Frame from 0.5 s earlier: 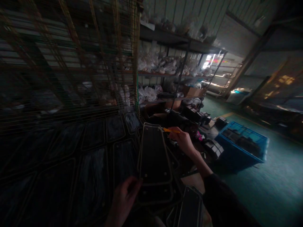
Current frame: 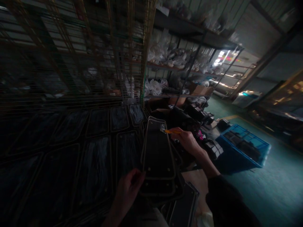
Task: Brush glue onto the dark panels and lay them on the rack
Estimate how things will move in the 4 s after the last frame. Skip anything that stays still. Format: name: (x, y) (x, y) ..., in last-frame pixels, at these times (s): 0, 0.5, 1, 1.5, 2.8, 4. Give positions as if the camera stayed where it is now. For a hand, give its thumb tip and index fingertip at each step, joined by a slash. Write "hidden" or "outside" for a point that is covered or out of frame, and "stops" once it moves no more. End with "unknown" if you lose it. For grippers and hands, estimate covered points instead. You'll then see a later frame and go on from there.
yellow-handled glue brush: (171, 132) (174, 163) (160, 120) (165, 160) (169, 129) (164, 139)
right hand: (174, 133)/(170, 131) (180, 156)/(173, 159) (163, 118)/(161, 118) (173, 159)/(167, 160) (171, 129)/(168, 128) (172, 134)/(167, 135)

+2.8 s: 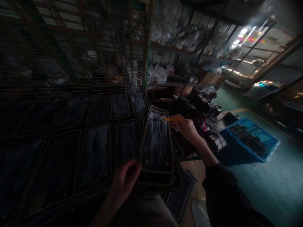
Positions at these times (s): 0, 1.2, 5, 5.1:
yellow-handled glue brush: (171, 119) (165, 130) (171, 124) (173, 122)
right hand: (174, 119)/(170, 118) (174, 124)/(169, 126) (168, 138)/(160, 129) (172, 133)/(166, 124)

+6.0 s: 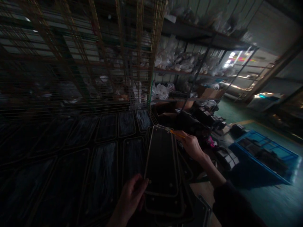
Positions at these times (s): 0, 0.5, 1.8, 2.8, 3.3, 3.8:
yellow-handled glue brush: (175, 133) (177, 159) (173, 143) (172, 153) (168, 169) (183, 150)
right hand: (177, 136)/(173, 133) (181, 165)/(175, 161) (176, 142)/(172, 141) (180, 149)/(176, 148) (174, 170)/(168, 168) (190, 152)/(186, 151)

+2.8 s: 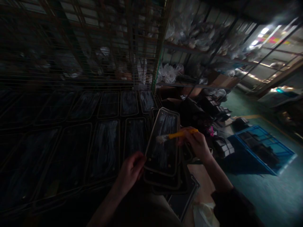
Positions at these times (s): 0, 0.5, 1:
yellow-handled glue brush: (176, 135) (171, 149) (188, 133)
right hand: (186, 132)/(181, 131) (177, 151)/(171, 148) (196, 137)/(191, 135)

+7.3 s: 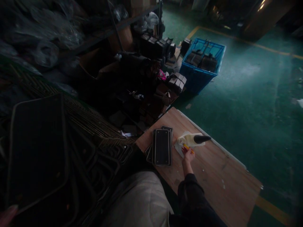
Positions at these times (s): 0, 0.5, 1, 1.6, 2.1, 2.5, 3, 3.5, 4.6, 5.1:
yellow-handled glue brush: (187, 149) (187, 151) (157, 149) outside outside outside outside outside outside outside
dark panel with tan trim: hidden hidden (15, 169) outside outside outside outside outside outside outside

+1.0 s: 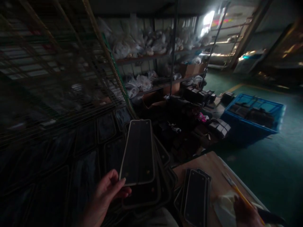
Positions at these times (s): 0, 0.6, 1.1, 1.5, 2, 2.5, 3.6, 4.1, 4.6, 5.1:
yellow-handled glue brush: (204, 189) (146, 130) (143, 131) (145, 180) (139, 133) (131, 135) (141, 131) (141, 147) (150, 180) (134, 163)
left hand: (126, 177)/(118, 184) (117, 190)/(115, 192) (116, 190)/(116, 191) (115, 191)/(114, 193) (115, 190)/(115, 192) (115, 189)/(117, 191) (113, 189)/(115, 191) (115, 189)/(115, 191) (115, 189)/(116, 190) (114, 191)/(118, 190)

